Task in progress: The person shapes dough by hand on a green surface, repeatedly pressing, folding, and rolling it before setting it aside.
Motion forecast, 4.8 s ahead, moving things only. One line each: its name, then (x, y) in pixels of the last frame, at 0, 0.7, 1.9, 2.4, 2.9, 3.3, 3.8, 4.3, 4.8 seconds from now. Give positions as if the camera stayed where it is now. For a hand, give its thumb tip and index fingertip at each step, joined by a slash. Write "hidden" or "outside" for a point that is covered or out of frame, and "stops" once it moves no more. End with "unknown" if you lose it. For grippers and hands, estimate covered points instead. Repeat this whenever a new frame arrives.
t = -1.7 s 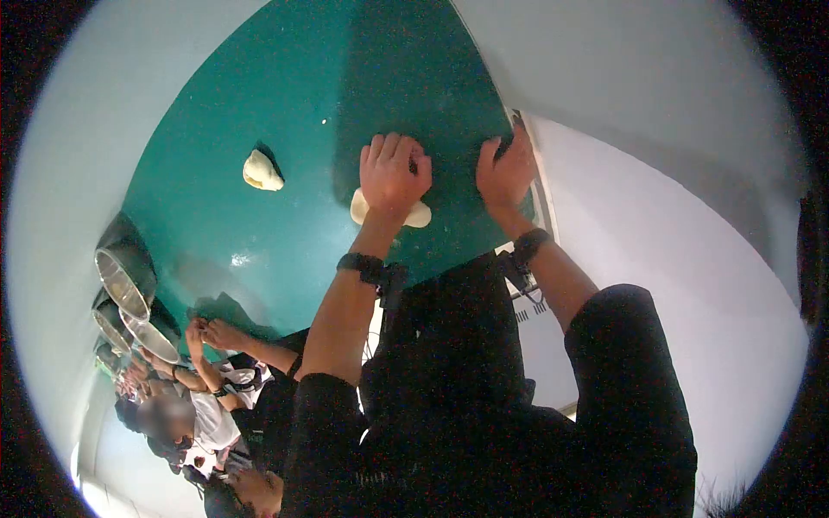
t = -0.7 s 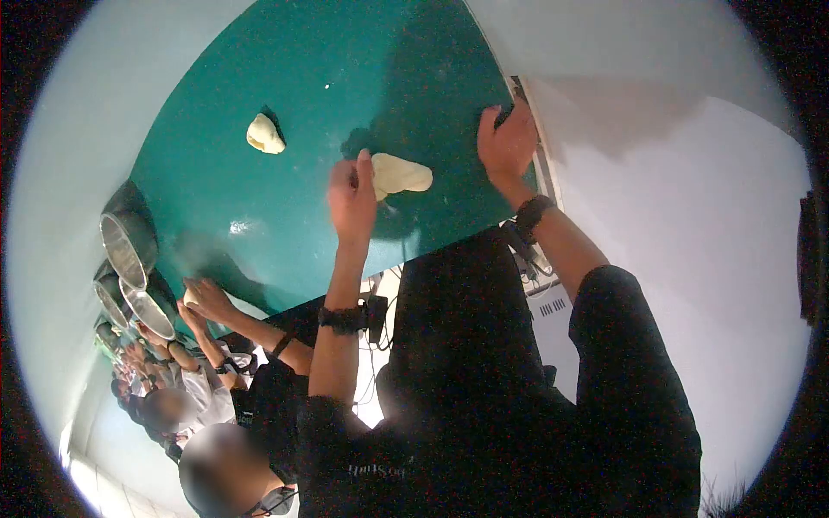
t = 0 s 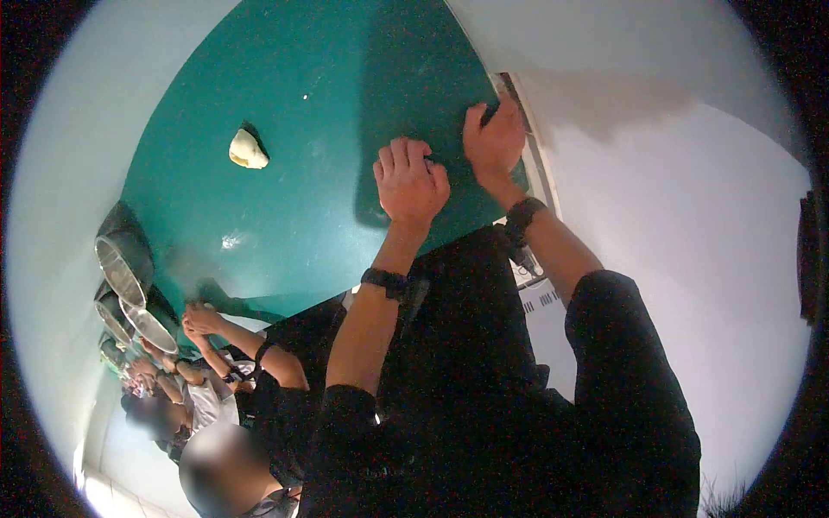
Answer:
smooth pale dough piece: (412, 194) (421, 185) (406, 183) (406, 183) (406, 183) (406, 183) (406, 183) (410, 182) (433, 184)
left hand: (433, 160)/(425, 148) (411, 144)/(414, 138) (263, 320)/(223, 300) (276, 327)/(228, 306) (292, 334)/(235, 311) (297, 333)/(233, 305) (351, 324)/(277, 292) (399, 185)/(376, 172) (456, 163)/(444, 171)

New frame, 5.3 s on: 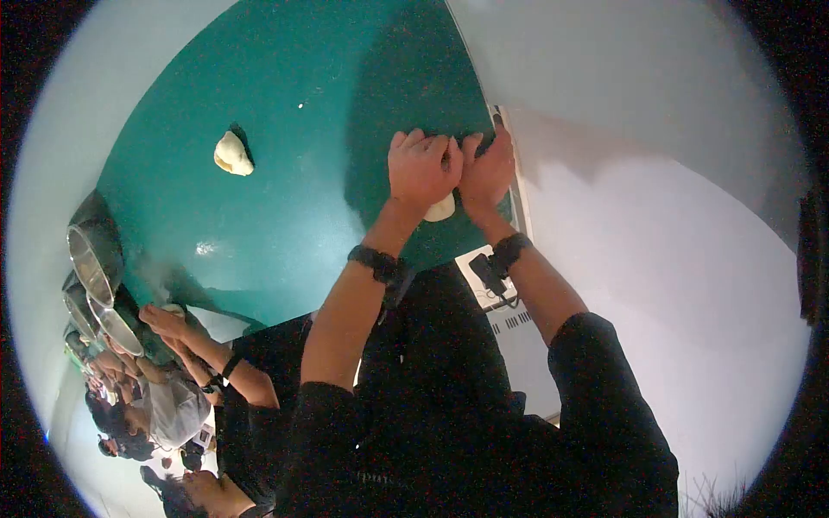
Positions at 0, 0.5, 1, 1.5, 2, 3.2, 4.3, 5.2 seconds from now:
smooth pale dough piece: (437, 206) (412, 207) (401, 208) (396, 211) (387, 201) (396, 210) (388, 209) (417, 191)
left hand: (453, 148)/(444, 155) (394, 188)/(391, 190) (390, 224)/(376, 202) (389, 211)/(379, 200) (291, 171)/(285, 163) (316, 167)/(308, 129) stops
right hand: (473, 135)/(495, 125) (478, 135)/(500, 126) (434, 194)/(435, 180) (391, 185)/(406, 186) (371, 170)/(367, 159) (384, 189)/(390, 185) (378, 160)/(383, 151) (415, 209)/(437, 179)

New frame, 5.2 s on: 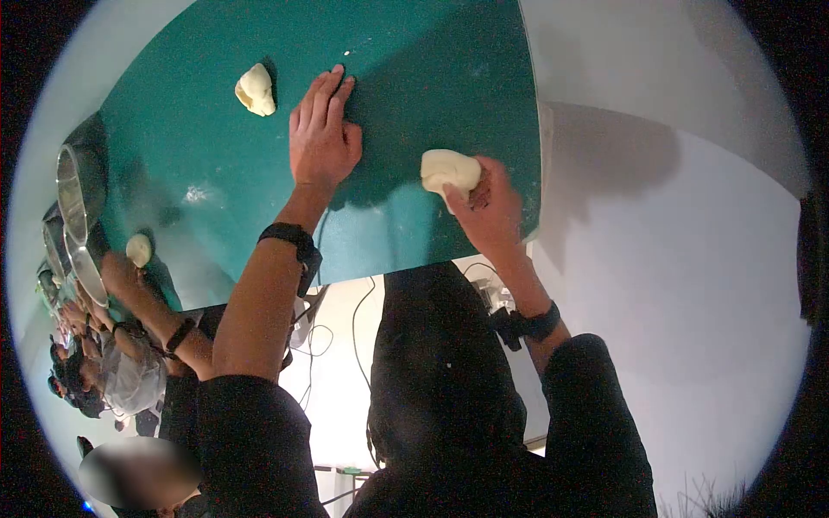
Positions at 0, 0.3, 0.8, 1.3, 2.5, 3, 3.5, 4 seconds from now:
smooth pale dough piece: (448, 171) (479, 169) (470, 175) (473, 137) (497, 142) stops
left hand: (347, 121)/(351, 76) (345, 119)/(350, 76) (345, 122)/(346, 78) (346, 123)/(346, 77) (377, 119)/(375, 83) (352, 120)/(358, 77) stops
right hand: (447, 186)/(475, 160) (496, 170)/(520, 152) (475, 109)/(490, 93) (467, 66)/(472, 56) (507, 69)/(510, 69) (481, 402)/(444, 392) outside outside

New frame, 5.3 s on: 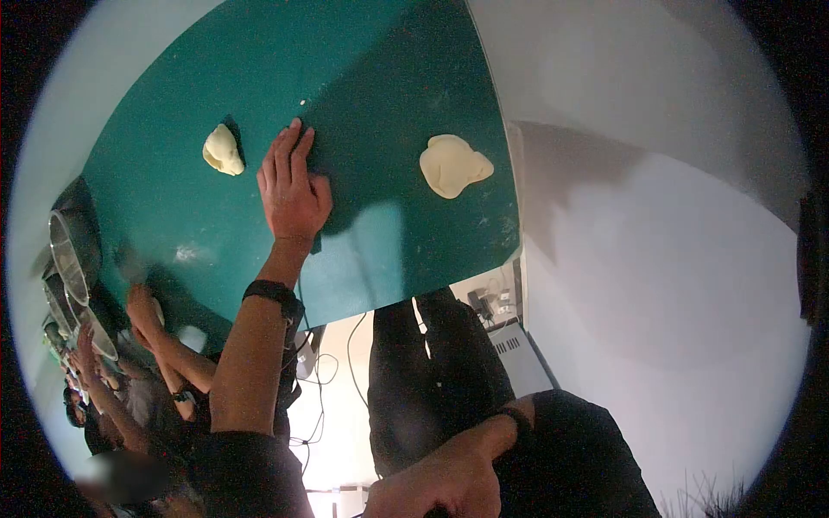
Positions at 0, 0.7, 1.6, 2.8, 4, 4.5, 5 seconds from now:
smooth pale dough piece: (453, 166) (453, 166) (453, 166) (441, 150) (409, 224) (410, 205) (418, 210)
right hand: outside outside (468, 505)/(441, 470) (398, 87)/(407, 81) (395, 190)/(401, 183) (408, 140)/(409, 133) (425, 106)/(422, 100)

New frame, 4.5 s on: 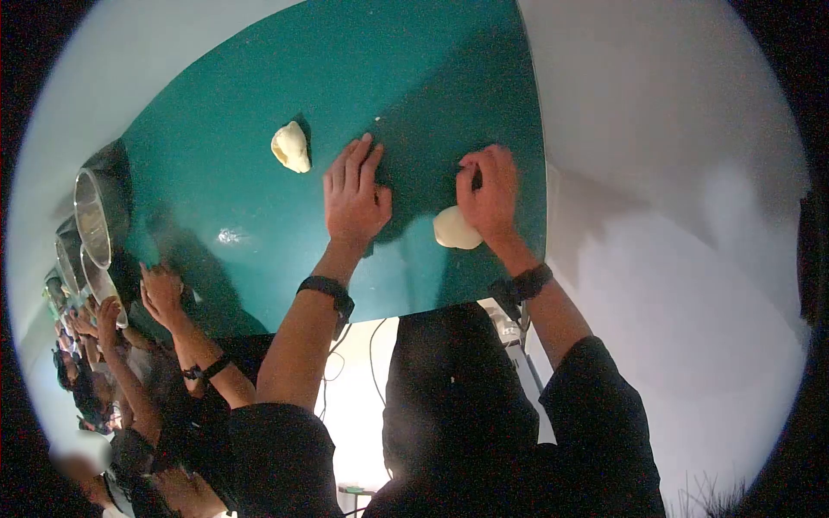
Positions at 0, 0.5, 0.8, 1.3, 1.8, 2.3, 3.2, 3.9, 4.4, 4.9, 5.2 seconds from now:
smooth pale dough piece: (461, 227) (468, 233) (469, 236) (433, 242) (434, 231) (448, 222) (448, 232) (446, 228) (451, 201) (454, 214) (453, 228)
right hand: (467, 169)/(470, 163) (487, 143)/(485, 137) (511, 213)/(513, 217) (433, 202)/(449, 211) (433, 148)/(441, 138) (434, 104)/(443, 96) (427, 165)/(434, 155) (425, 154)/(433, 141) (423, 116)/(433, 106) (443, 161)/(454, 164) (441, 189)/(455, 195)

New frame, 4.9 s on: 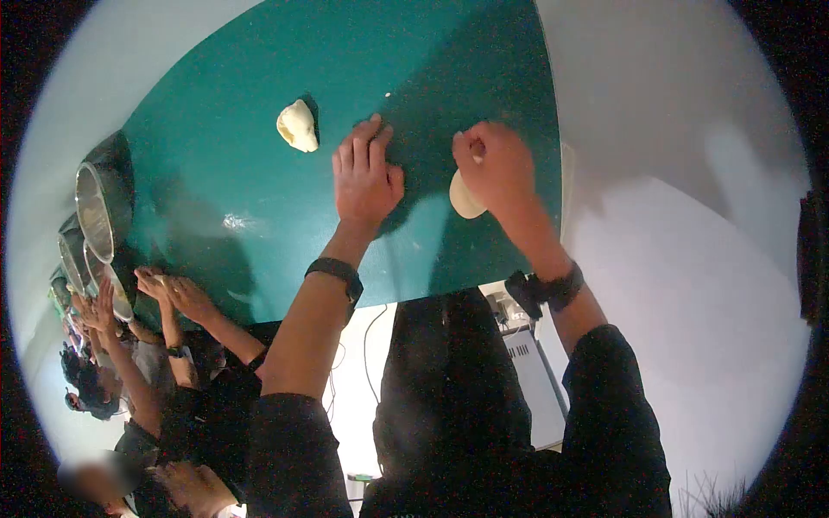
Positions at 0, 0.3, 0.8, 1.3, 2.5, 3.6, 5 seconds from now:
smooth pale dough piece: (469, 192) (467, 205) (462, 189) (471, 166) (456, 173) (463, 157) (474, 198)
left hand: (388, 162)/(388, 128) (388, 161)/(388, 125) (386, 161)/(385, 126) (386, 163)/(385, 127) (387, 164)/(386, 129) (386, 165)/(383, 130) (365, 182)/(355, 148)
right hand: (456, 137)/(468, 140) (455, 166)/(469, 172) (450, 134)/(461, 121) (460, 98)/(464, 88) (433, 147)/(442, 140) (437, 100)/(436, 89) (483, 162)/(488, 161)

